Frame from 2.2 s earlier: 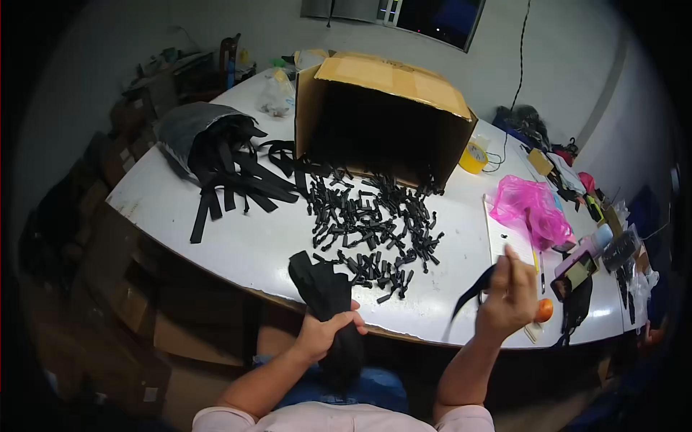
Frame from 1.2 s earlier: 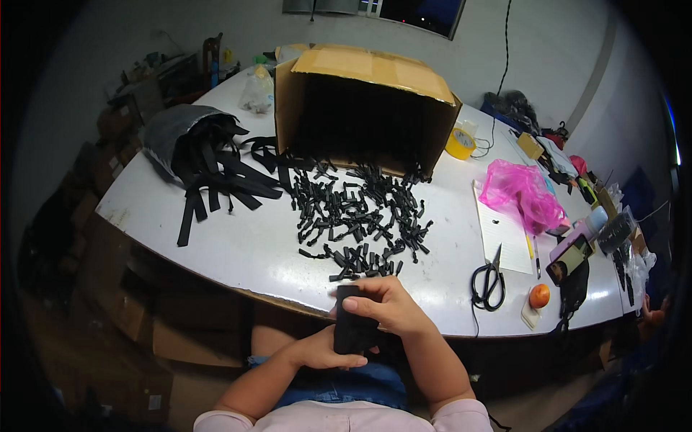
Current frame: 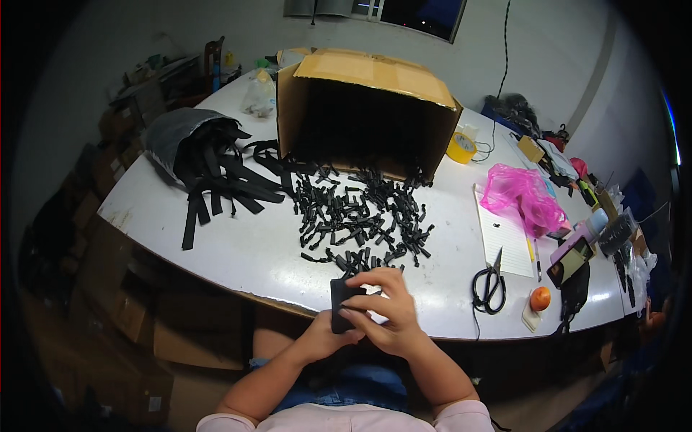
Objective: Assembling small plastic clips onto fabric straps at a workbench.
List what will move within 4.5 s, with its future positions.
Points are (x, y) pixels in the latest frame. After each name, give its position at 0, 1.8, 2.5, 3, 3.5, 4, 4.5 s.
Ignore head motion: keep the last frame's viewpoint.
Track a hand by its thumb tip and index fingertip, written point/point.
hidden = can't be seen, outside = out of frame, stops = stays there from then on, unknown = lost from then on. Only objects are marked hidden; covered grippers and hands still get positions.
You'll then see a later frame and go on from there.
bundle of black fabric straps: (345, 318) (311, 309) (272, 274) (267, 266) (270, 269) (302, 307) (338, 325)
handful of black plastic clips: hidden hidden hidden (327, 139) (342, 155) (384, 206) (380, 219)
left hand: (364, 329)/(367, 321) (319, 290)/(321, 279) (277, 263)/(285, 255) (278, 275)/(289, 267) (275, 271)/(290, 264) (315, 315)/(322, 318) (358, 336)/(355, 333)
right hand: (350, 312)/(351, 299) (339, 348)/(325, 342) (372, 255)/(368, 233) (302, 153)/(305, 134) (319, 168)/(324, 150) (388, 203)/(394, 181) (389, 268)/(391, 251)

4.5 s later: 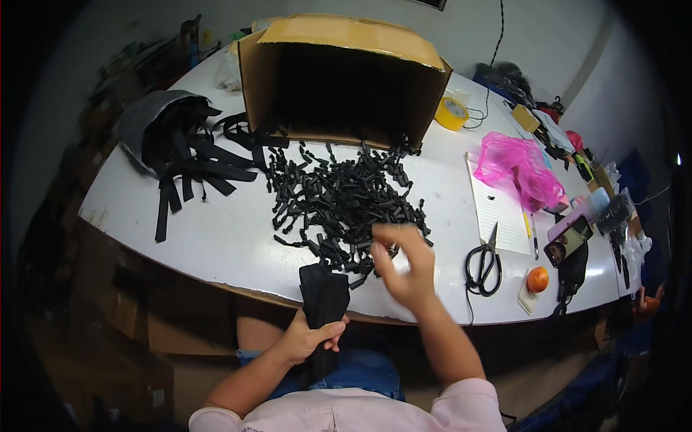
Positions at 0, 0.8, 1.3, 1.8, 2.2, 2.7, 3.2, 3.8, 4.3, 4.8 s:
bundle of black fabric straps: (323, 313) (309, 329) (301, 326) (311, 318) (316, 322) (320, 322) (314, 321) (308, 328) stops
small black plastic clip: hidden hidden hidden (391, 271) (348, 295) (342, 295) (343, 298) (345, 321) (345, 328) (342, 322)
left hand: (344, 326)/(342, 321) (341, 333)/(336, 329) (327, 324)/(326, 320) (339, 323)/(335, 314) (343, 327)/(342, 317) (345, 326)/(344, 316) (343, 326)/(342, 317) (340, 327)/(339, 317) (339, 331)/(340, 317) (337, 330)/(335, 314)
right hand: (377, 251)/(379, 232) (348, 333)/(347, 331) (369, 305)/(365, 293) (390, 290)/(392, 285) (359, 319)/(358, 311) (358, 320)/(357, 315) (356, 322)/(355, 316) (349, 327)/(353, 321) (351, 329)/(351, 329) (346, 331)/(344, 326)

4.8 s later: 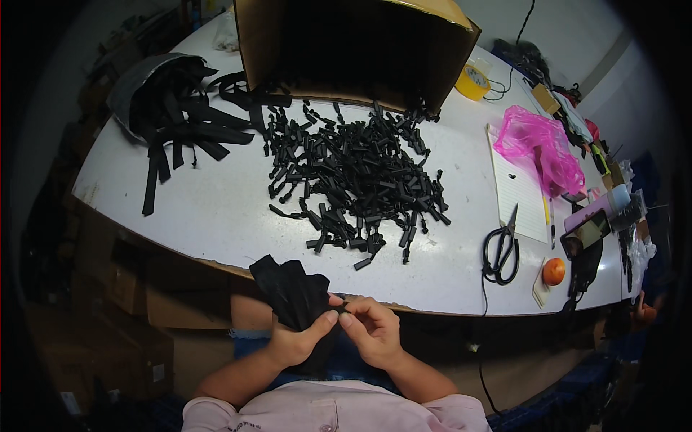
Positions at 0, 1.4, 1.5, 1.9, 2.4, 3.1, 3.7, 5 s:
bundle of black fabric straps: (302, 309) (319, 301) (316, 301) (313, 302) (314, 308) stops
left hand: (335, 317)/(333, 299) (341, 315)/(344, 310) (338, 315)/(344, 309) (334, 314)/(339, 314) (338, 320)/(339, 323) (339, 322)/(341, 312) (347, 325)/(342, 317) (343, 304)/(341, 299)
right hand: (345, 318)/(343, 312) outside outside outside (460, 420)/outside (342, 309)/(341, 291) (353, 314)/(353, 310) (381, 295)/(381, 288)

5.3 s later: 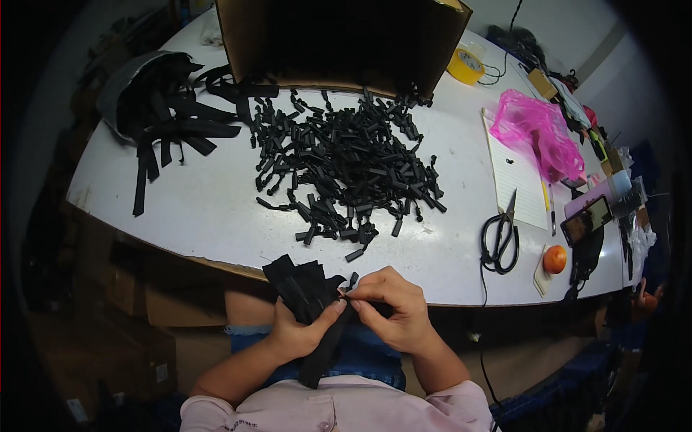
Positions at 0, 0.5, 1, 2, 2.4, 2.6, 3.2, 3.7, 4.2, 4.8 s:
bundle of black fabric straps: (313, 307) (318, 304) (298, 305) (296, 303) (298, 288) (297, 285) (289, 302) (246, 289) (299, 307) (295, 296)
small black plastic clip: (351, 284) (351, 286) (339, 290) (334, 301) hidden hidden hidden hidden hidden hidden
small black plastic clip: hidden hidden hidden hidden hidden hidden hidden hidden (404, 251) (398, 228)
left hand: (337, 305)/(337, 295) (340, 306)/(340, 297) (331, 305)/(327, 290) (327, 309)/(327, 297) (318, 295)/(319, 288) (323, 305)/(322, 294) (325, 315)/(320, 301) (278, 293)/(277, 285) (338, 316)/(337, 305) (328, 300)/(325, 295)
right hand: (362, 300)/(355, 292) (359, 304)/(350, 294) (344, 304)/(345, 298) (337, 311)/(341, 306) (320, 332)/(329, 326) (321, 295)/(313, 277) (337, 309)/(337, 308) (390, 248)/(395, 218) (352, 318)/(353, 316) (400, 245)/(400, 232)

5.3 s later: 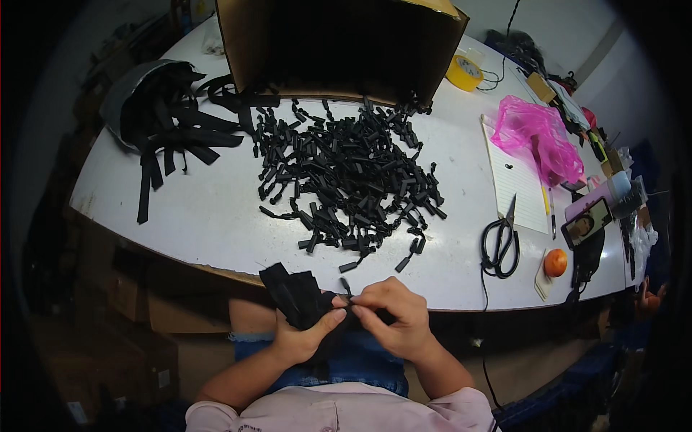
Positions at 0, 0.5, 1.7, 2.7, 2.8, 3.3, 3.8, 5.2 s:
bundle of black fabric straps: (304, 311) (297, 311) (301, 315) (309, 306) (311, 306) (288, 328) (282, 320) (241, 297)
small black plastic clip: (347, 291) (338, 296) (337, 314) hidden hidden hidden hidden hidden
left hand: (341, 314)/(338, 303) (337, 315)/(333, 300) (334, 324)/(337, 311) (328, 334)/(332, 309) (328, 337)/(332, 313) (329, 325)/(322, 312) (322, 324)/(318, 315) (265, 296)/(263, 284)
right hand: (363, 306)/(362, 297) (349, 316)/(349, 305) (346, 320)/(342, 324) (325, 325)/(329, 315) (325, 326)/(332, 317) (339, 322)/(336, 322) (337, 335)/(331, 330) (387, 297)/(395, 279)

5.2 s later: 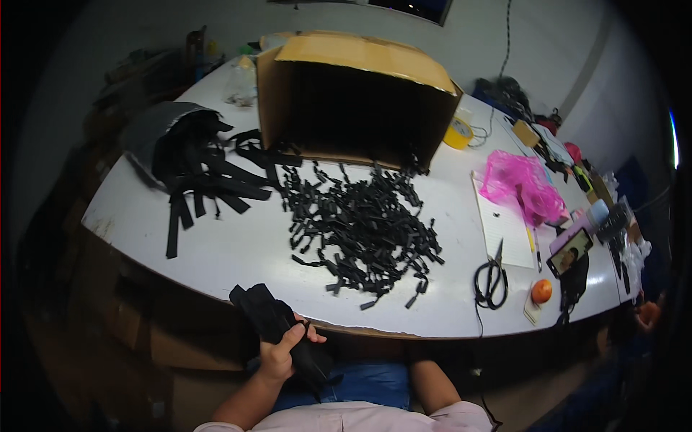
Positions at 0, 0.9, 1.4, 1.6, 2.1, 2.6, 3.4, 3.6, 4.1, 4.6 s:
bundle of black fabric straps: (279, 328) (375, 287) (360, 289) (353, 289) (303, 315) (329, 333) (337, 333) (326, 332) (329, 335) (326, 338)
small black plastic clip: (372, 302) (372, 302) (372, 302) (372, 302) (372, 302) (376, 295) (360, 314) (355, 321) (361, 336) (360, 340)
left hand: (301, 328)/(299, 318) (395, 307)/(389, 309) (385, 300)/(386, 296) (379, 296)/(379, 289) (333, 323)/(330, 311) (354, 337)/(353, 329) (359, 339)/(357, 330) (356, 337)/(352, 326) (357, 345)/(357, 334) (354, 345)/(355, 335)
right hand: (393, 337)/(400, 321) outside/(231, 426) outside/(253, 423) outside/(244, 426) (360, 380)/(354, 372) (393, 292)/(394, 285) (366, 334)/(367, 330) (366, 334)/(368, 327) (367, 343)/(367, 342) (364, 345)/(361, 341)

